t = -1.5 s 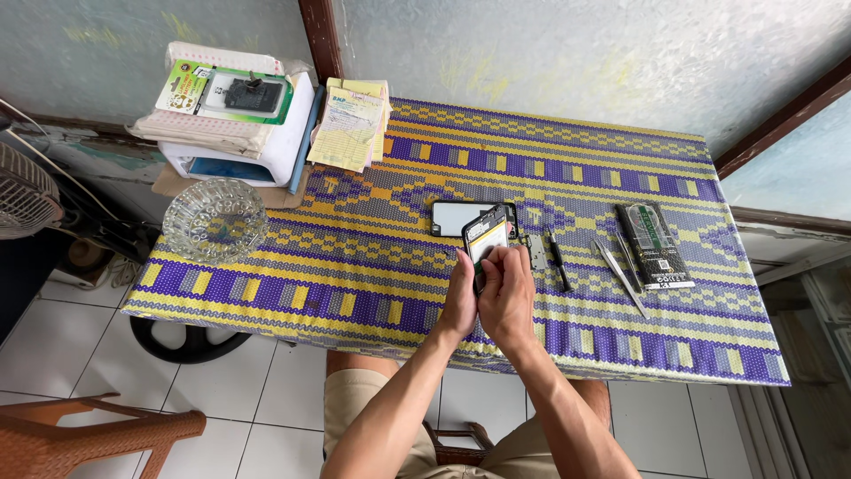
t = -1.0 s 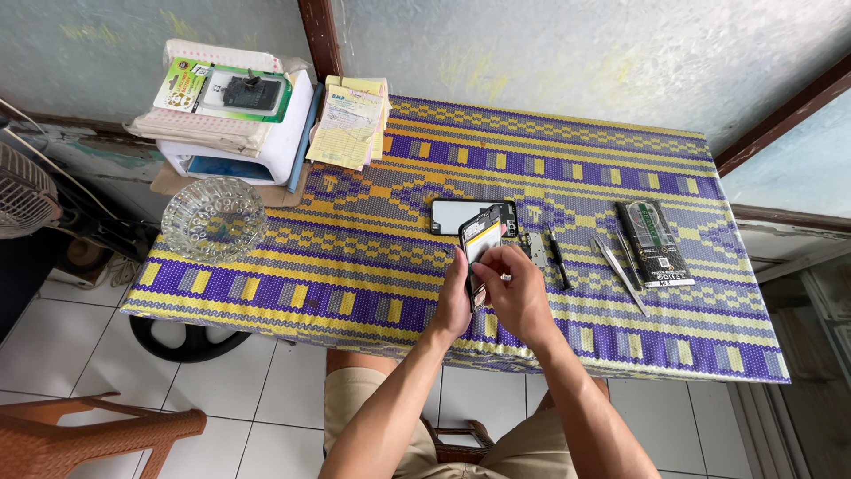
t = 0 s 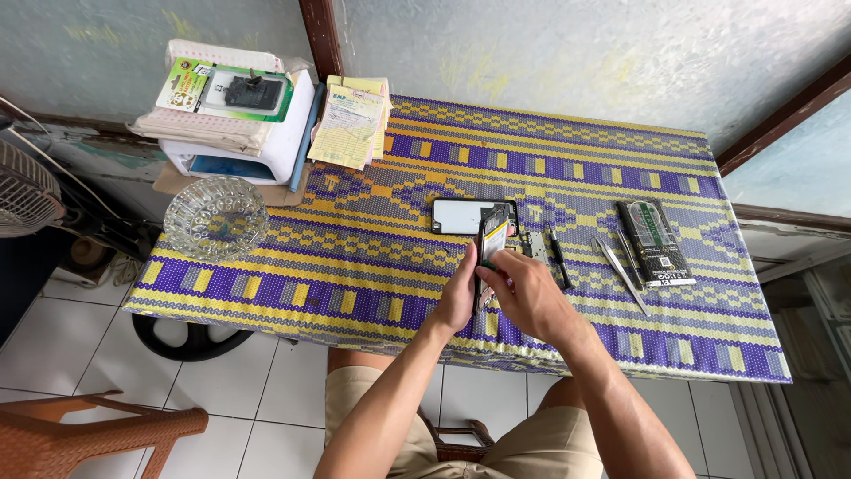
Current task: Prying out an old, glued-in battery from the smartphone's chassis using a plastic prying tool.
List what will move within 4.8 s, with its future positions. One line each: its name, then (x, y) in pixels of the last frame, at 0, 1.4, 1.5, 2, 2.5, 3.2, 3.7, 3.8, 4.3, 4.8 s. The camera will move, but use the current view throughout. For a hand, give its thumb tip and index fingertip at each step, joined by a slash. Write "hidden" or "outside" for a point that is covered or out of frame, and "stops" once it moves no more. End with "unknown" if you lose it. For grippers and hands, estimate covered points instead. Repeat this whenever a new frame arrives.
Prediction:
opened smartphone chassis with battery: (489, 259) (472, 253) (471, 253) (484, 256) (479, 258) (474, 252) (469, 250) (475, 253) (490, 262) (487, 265)
left hand: (471, 251)/(515, 247) (461, 259)/(463, 222) (460, 262)/(465, 227) (472, 261)/(494, 225) (462, 257)/(497, 237) (461, 251)/(485, 224) (458, 249)/(465, 219) (464, 255)/(469, 215) (510, 298)/(498, 228) (502, 303)/(500, 242)
right hand: (484, 279)/(493, 288) (474, 280)/(478, 285) (478, 276)/(482, 283) (486, 273)/(486, 279) (476, 275)/(487, 268) (477, 284)/(476, 286) (472, 285)/(488, 268) (482, 275)/(489, 263) (487, 275)/(488, 278) (496, 271)/(491, 276)

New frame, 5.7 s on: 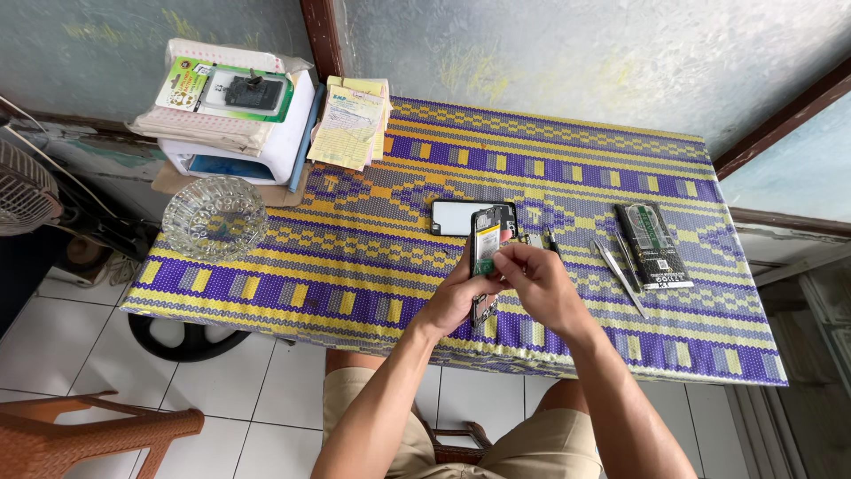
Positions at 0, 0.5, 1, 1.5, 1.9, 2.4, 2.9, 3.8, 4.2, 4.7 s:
opened smartphone chassis with battery: (487, 265) (490, 271) (491, 268) (486, 271) (490, 270) (492, 272) (493, 273) (489, 278) (482, 282) (480, 285)
left hand: (497, 295)/(503, 244) (500, 312)/(505, 238) (500, 258)/(514, 262) (475, 264)/(495, 270) (487, 270)/(503, 266) (501, 317)/(509, 252) (502, 316)/(505, 249) (486, 287)/(491, 246) (472, 249)/(501, 292) (458, 257)/(494, 300)
right hand: (499, 270)/(492, 277) (484, 283)/(494, 291) (478, 283)/(486, 293) (499, 251)/(490, 286) (485, 285)/(487, 295) (483, 279)/(496, 294) (477, 284)/(505, 306) (480, 263)/(495, 296) (466, 286)/(475, 315) (463, 291)/(471, 319)

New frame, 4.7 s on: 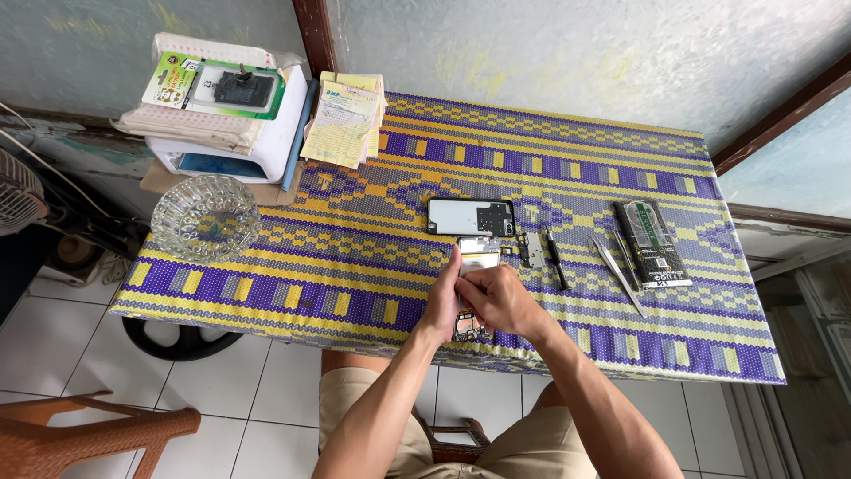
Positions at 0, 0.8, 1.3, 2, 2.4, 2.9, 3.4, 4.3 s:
left hand: (454, 258)/(490, 302) (452, 259)/(481, 317) (452, 260)/(472, 311) (457, 260)/(475, 311) (457, 262)/(479, 310) stops

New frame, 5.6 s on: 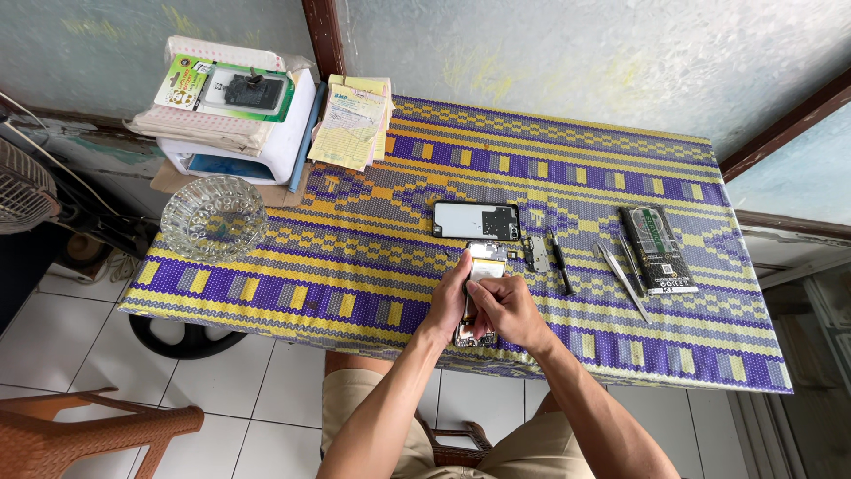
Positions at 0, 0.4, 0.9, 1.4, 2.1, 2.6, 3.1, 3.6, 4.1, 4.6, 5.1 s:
left hand: (465, 261)/(492, 303) (459, 259)/(495, 317) (464, 239)/(516, 271) (466, 254)/(502, 261) (467, 271)/(487, 273) (467, 267)/(488, 276) (468, 254)/(502, 271) (467, 258)/(497, 265) (464, 261)/(491, 274) (468, 259)/(496, 283) (474, 262)/(493, 287)
right hand: (467, 290)/(483, 329) (472, 289)/(480, 326) (474, 287)/(486, 314) (476, 285)/(485, 309) (475, 286)/(485, 320) (481, 279)/(485, 319) (467, 292)/(484, 318) (472, 289)/(485, 316) (473, 284)/(486, 320) (473, 286)/(484, 324) (475, 287)/(479, 324)

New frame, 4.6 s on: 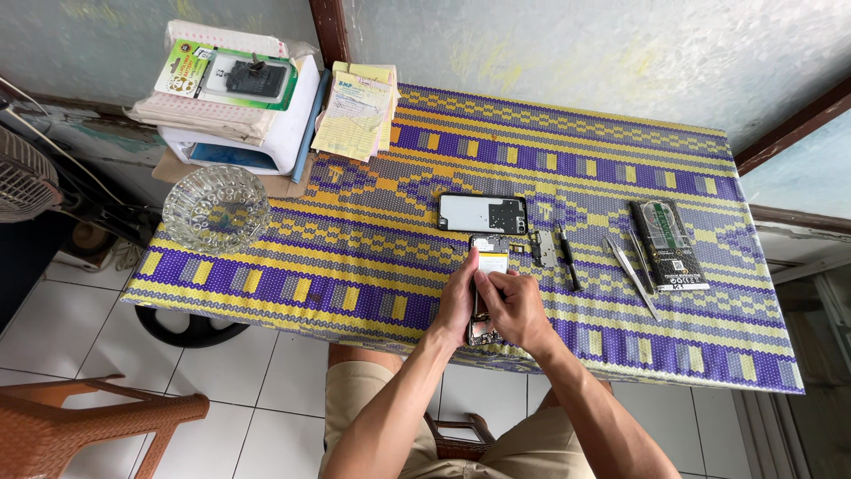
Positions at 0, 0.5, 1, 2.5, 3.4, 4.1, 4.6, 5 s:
opened smartphone chassis with battery: (488, 287) (489, 288) (492, 287) (492, 278) (491, 288) (482, 272) stops
left hand: (477, 253)/(504, 278) (483, 257)/(502, 282) (490, 254)/(502, 276) (482, 252)/(508, 269) (492, 256)/(494, 283) (483, 252)/(501, 253) (485, 252)/(501, 247) (486, 254)/(496, 243)
right hand: (481, 280)/(492, 320) (483, 282)/(486, 319) (481, 282)/(489, 327) (487, 277)/(491, 313) (486, 284)/(492, 324) (480, 305)/(490, 288) (480, 303)/(489, 281) (489, 305)/(503, 232)

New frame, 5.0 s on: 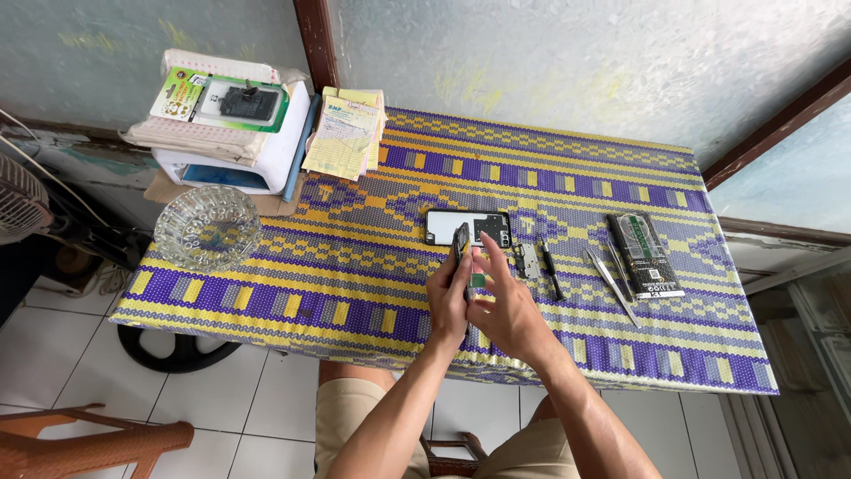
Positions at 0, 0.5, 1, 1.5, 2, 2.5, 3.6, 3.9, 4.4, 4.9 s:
left hand: (469, 264)/(479, 254) (473, 267)/(458, 239) (478, 270)/(460, 243) (481, 272)/(455, 245) stops
right hand: (474, 313)/(485, 242) (476, 310)/(480, 236) (479, 307)/(479, 233) (481, 309)/(479, 233) (485, 309)/(482, 233) (486, 306)/(481, 233) (484, 300)/(483, 229) stops

